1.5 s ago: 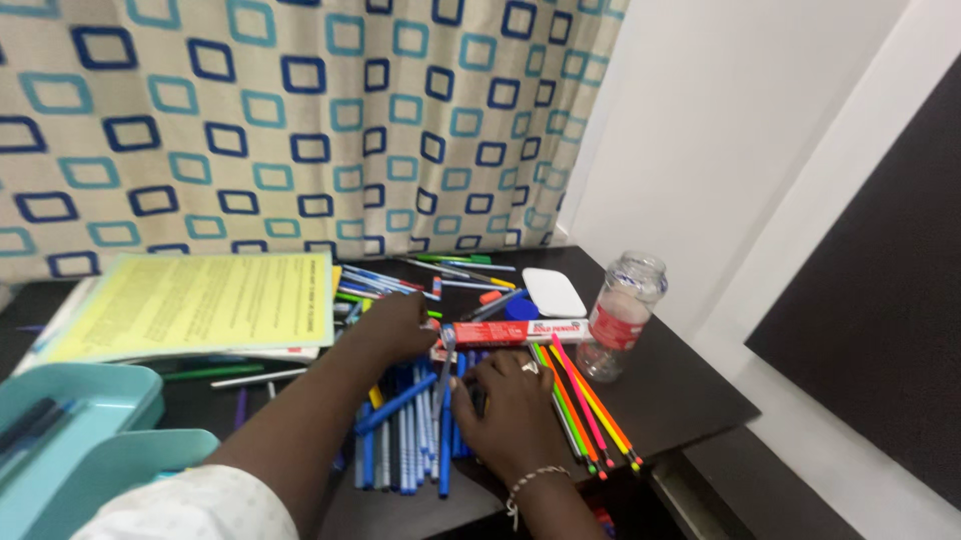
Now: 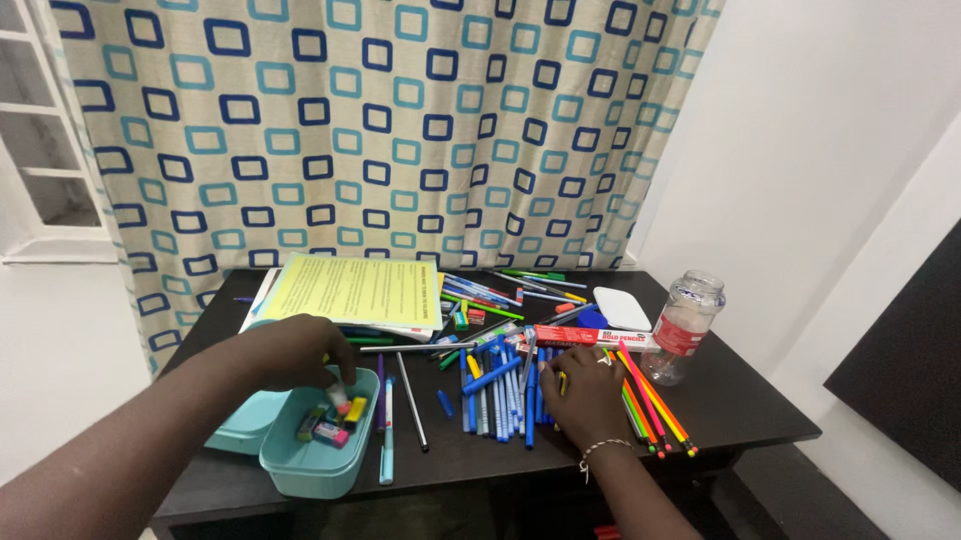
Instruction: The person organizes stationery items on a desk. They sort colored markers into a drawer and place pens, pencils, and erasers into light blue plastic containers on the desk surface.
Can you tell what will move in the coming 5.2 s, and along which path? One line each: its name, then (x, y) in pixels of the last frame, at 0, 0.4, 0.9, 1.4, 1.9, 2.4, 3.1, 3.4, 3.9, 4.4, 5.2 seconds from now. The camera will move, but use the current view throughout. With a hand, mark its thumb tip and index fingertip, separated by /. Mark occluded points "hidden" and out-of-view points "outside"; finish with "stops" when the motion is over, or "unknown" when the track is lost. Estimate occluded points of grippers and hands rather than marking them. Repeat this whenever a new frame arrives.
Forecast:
white eraser with red end: (338, 397) (309, 420) hidden hidden hidden hidden hidden hidden hidden hidden hidden
white eraser with orange-red sleeve: (529, 334) (529, 334) (529, 334) (529, 334) (531, 335) (513, 338) (516, 334) (516, 335) (516, 337) (515, 335) (500, 294)
left hand: (332, 392)/(352, 386) (335, 382)/(349, 380) (348, 390)/(357, 356) (357, 401)/(370, 348) (346, 391)/(372, 350) stops
right hand: (541, 370)/(552, 374) (540, 371)/(551, 373) (541, 368)/(552, 369) (549, 353)/(556, 353) (548, 327)/(543, 322) (523, 353)/(523, 341) (522, 335)/(513, 328) (522, 341)/(512, 329) (521, 341)/(513, 333) (519, 340)/(511, 329) (499, 298)/(493, 289)

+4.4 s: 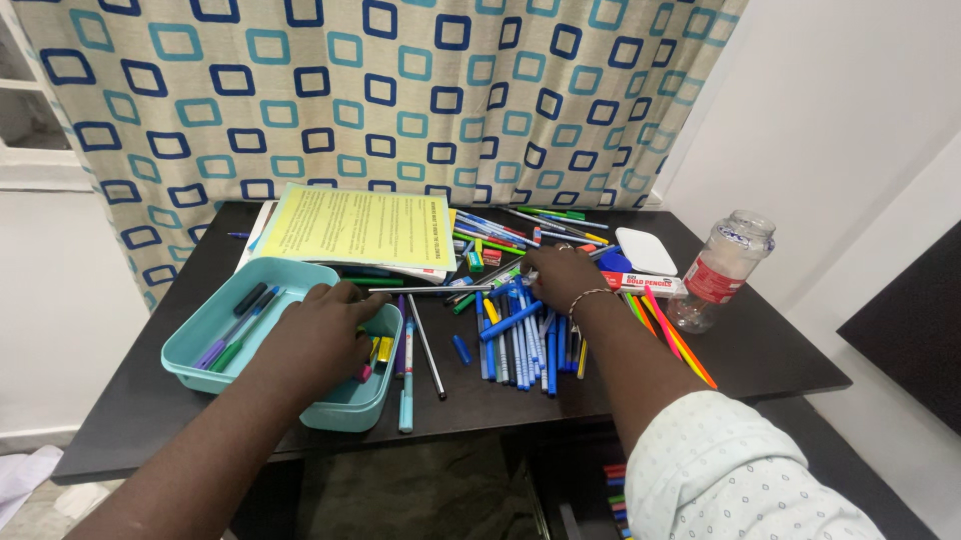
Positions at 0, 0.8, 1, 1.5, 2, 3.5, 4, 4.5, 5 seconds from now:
white eraser with orange-red sleeve: (530, 278) (519, 234) (464, 225) (373, 292) hidden hidden hidden (334, 353) (334, 353)
left hand: (361, 342)/(384, 296) (358, 341)/(385, 295) (363, 338)/(382, 294) (349, 313)/(364, 276) (341, 310)/(363, 284) (459, 279)/(473, 273) (480, 279)/(489, 280) (493, 266)/(490, 267) (505, 264)/(502, 265)
right hand: (535, 284)/(527, 272) (519, 238)/(512, 228) (466, 231)/(465, 219) (373, 309)/(386, 287) (365, 316)/(373, 297) (540, 267)/(534, 262) (542, 268)/(534, 270) (524, 270)/(514, 266) (523, 258)/(522, 256)

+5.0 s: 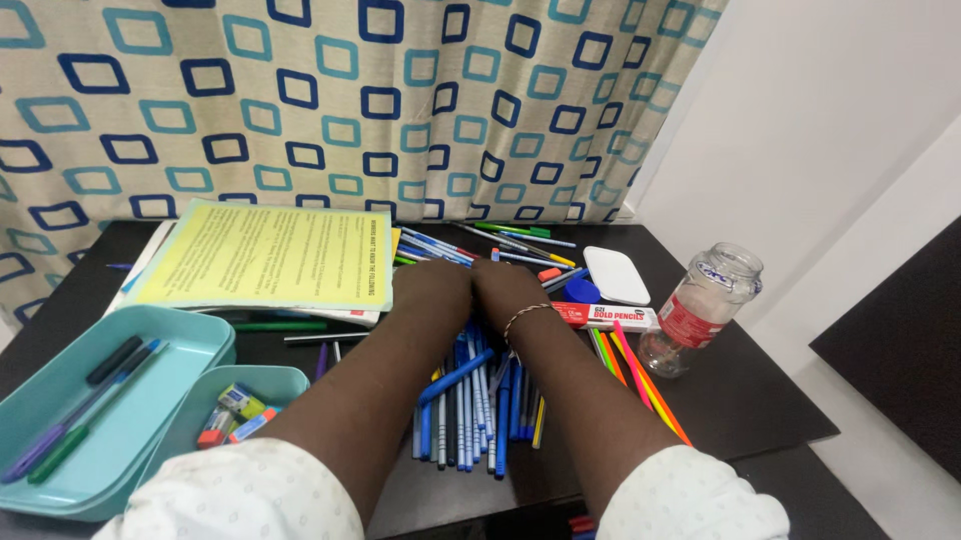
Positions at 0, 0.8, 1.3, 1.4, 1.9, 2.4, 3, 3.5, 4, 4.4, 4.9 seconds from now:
small green and white eraser: hidden hidden (473, 292) (471, 290) (428, 296) (303, 340) (260, 394) hidden hidden hidden hidden
left hand: (455, 293)/(453, 293) (454, 302)/(460, 294) (455, 321)/(443, 299) (448, 306)/(433, 290) (306, 342)/(276, 320) (240, 442)/(229, 423) (233, 394)/(246, 380) (255, 414)/(268, 388) (260, 403)/(284, 370) (272, 394)/(288, 367) (270, 392)/(287, 367)
right hand: (478, 285)/(477, 280) (477, 287)/(468, 284) (482, 290)/(482, 280) (485, 291)/(481, 275) (426, 308)/(434, 283) (303, 361)/(315, 325) (273, 406)/(277, 387) (292, 389)/(302, 371) (451, 302)/(452, 294) (440, 318)/(445, 303) (454, 309)/(450, 295)

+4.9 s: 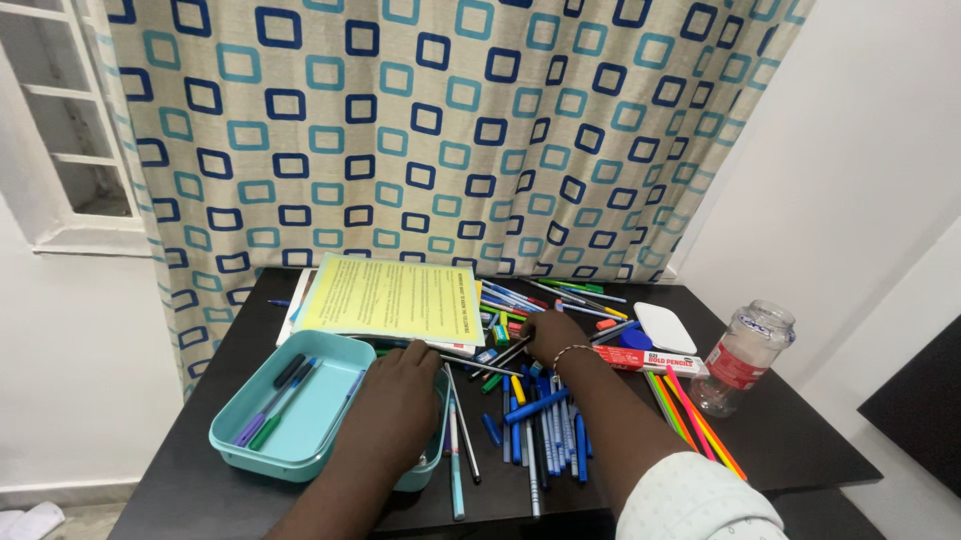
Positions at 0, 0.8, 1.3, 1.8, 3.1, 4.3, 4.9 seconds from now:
left hand: (424, 388)/(433, 373) (423, 391)/(433, 373) (424, 391)/(434, 370) (422, 393)/(432, 371) (409, 355)/(408, 358) (422, 370)/(418, 369) (469, 353)/(472, 347)
right hand: (528, 346)/(524, 335) (482, 346)/(483, 338) (484, 354)/(488, 333) (480, 366)/(487, 337) (429, 403)/(433, 385) (493, 370)/(495, 362) (636, 387)/(627, 367)

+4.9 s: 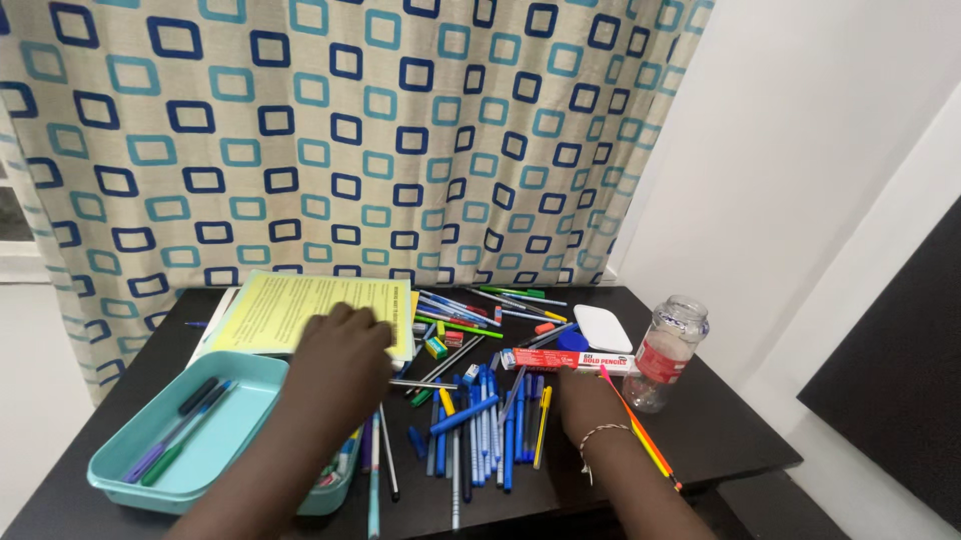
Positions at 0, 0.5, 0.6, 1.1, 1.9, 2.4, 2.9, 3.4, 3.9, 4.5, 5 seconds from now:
white eraser with blue sleeve: (471, 372) hidden hidden hidden hidden hidden hidden hidden (497, 345) (366, 336) (321, 402)
left hand: (380, 357)/(385, 351) (475, 366)/(480, 369) (472, 364)/(481, 363) (470, 365)/(479, 365) (502, 377)/(503, 351) (494, 360)/(496, 354) (481, 359)/(491, 343) (504, 379)/(509, 356) (499, 363)/(495, 338) (358, 357)/(368, 326) (311, 430)/(331, 385)
right hand: (567, 382)/(560, 363) (542, 382)/(535, 365) (549, 381)/(537, 368) (563, 394)/(544, 367) (576, 396)/(551, 352) (576, 401)/(551, 359) (575, 403)/(553, 366) (575, 400)/(547, 367) (579, 404)/(551, 365) (574, 407)/(554, 379) (529, 368)/(521, 342)

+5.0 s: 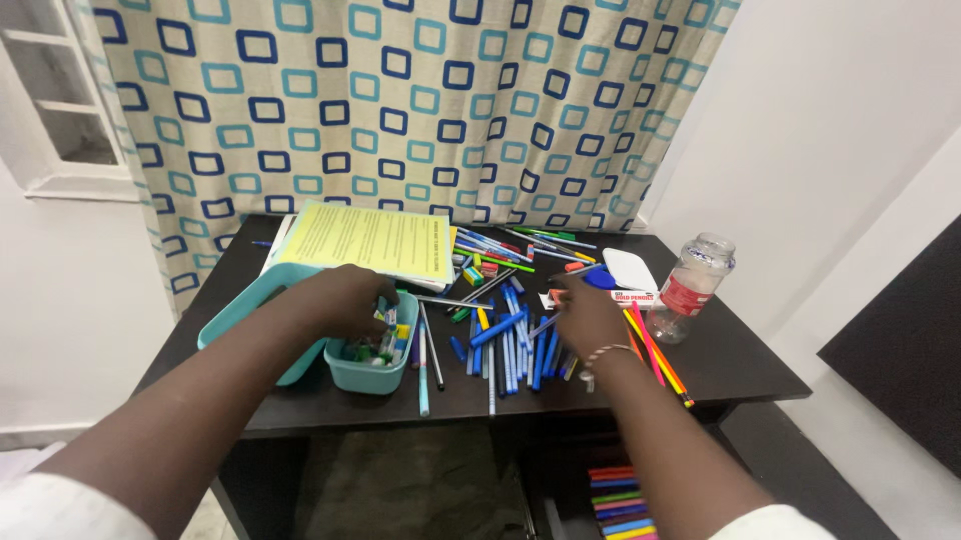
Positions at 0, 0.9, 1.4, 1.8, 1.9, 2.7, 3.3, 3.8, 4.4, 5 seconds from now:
bunch of colorful erasers and sharpeners: (475, 273) (475, 273) (475, 273) (475, 273) (475, 273) (474, 276) (477, 276) (474, 276) (465, 255) (392, 307)
left hand: (379, 336)/(392, 303) (407, 330)/(402, 298) (406, 329)/(399, 309) (407, 330)/(401, 319) (407, 330)/(402, 321) (410, 326)/(405, 319) (408, 327)/(398, 322) (406, 326)/(397, 322) (407, 325)/(396, 318) (339, 299)/(351, 287)
right hand: (565, 301)/(558, 278) (444, 318)/(439, 296) (522, 271)/(519, 269) (523, 272)/(521, 273) (518, 267)/(517, 264) (475, 289)/(474, 274) (482, 288)/(479, 273) (474, 292)/(478, 272) (460, 270)/(469, 246) (401, 323)/(387, 298)

